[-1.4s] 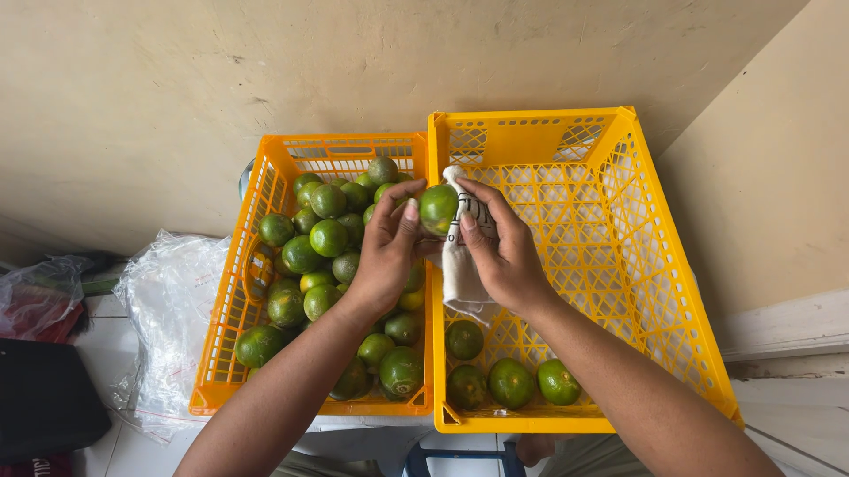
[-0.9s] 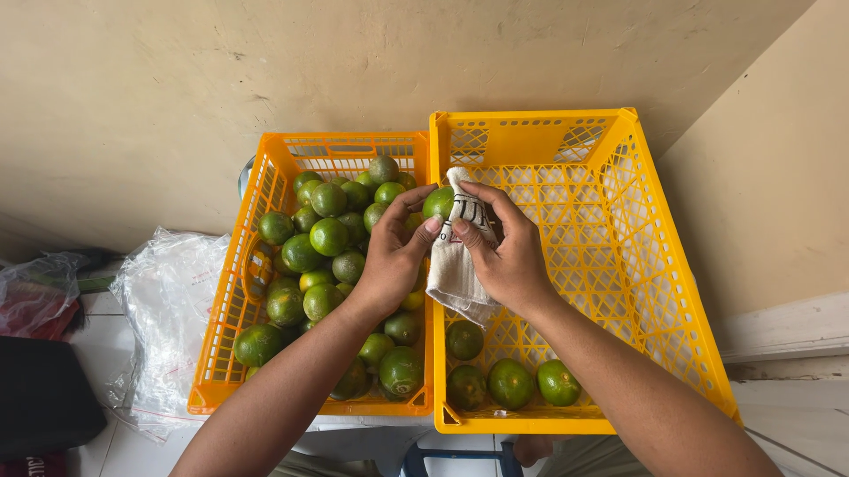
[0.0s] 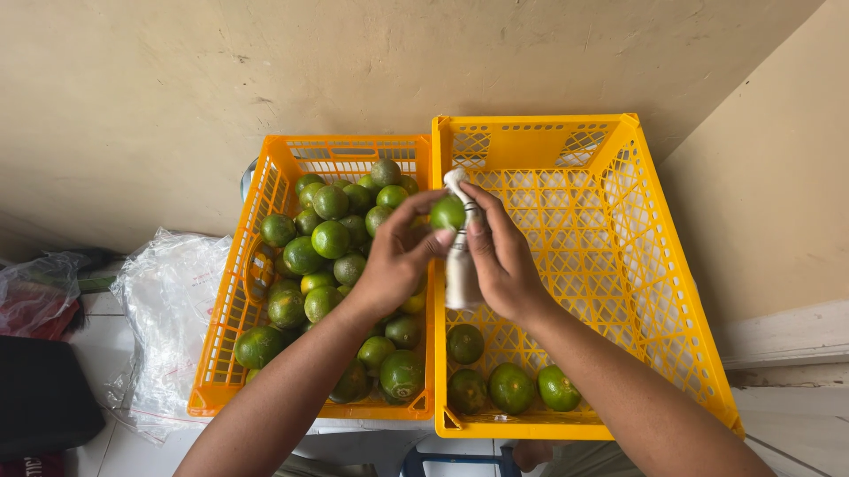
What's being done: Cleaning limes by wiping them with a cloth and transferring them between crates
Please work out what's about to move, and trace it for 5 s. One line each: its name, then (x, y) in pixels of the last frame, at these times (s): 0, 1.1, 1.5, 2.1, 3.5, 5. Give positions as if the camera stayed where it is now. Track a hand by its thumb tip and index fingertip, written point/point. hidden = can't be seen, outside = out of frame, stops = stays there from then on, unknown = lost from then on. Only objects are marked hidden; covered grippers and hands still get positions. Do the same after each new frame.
left hand: (450, 227)/(450, 186) (450, 235)/(454, 196) (430, 218)/(440, 192) (423, 214)/(433, 194) (448, 230)/(450, 193) (427, 217)/(431, 187)
right hand: (481, 220)/(464, 182) (484, 216)/(461, 183) (464, 226)/(448, 188) (461, 231)/(447, 195) (473, 226)/(450, 189) (475, 225)/(456, 184)

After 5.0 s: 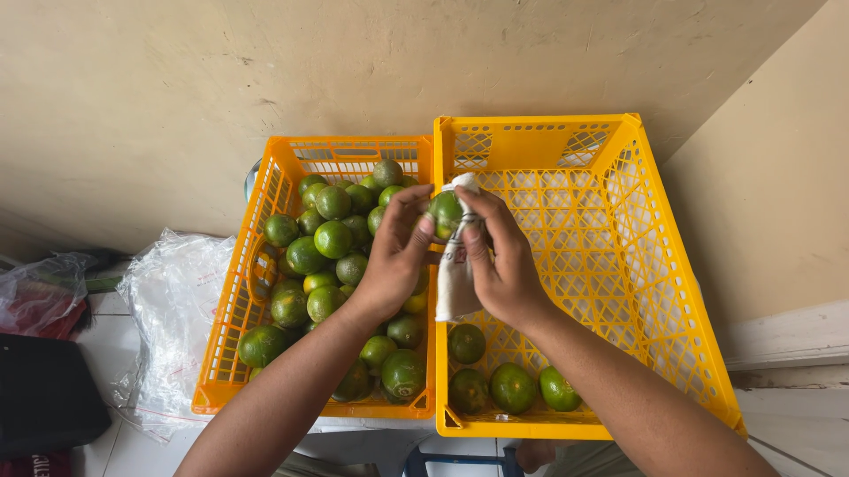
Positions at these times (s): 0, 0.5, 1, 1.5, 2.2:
white cloth with black print: (456, 252) (459, 254) (454, 255) (462, 252) (476, 244)
right hand: (476, 225)/(456, 184) (468, 229)/(446, 189) (463, 229)/(444, 192) (479, 223)/(473, 195) (487, 213)/(469, 189)

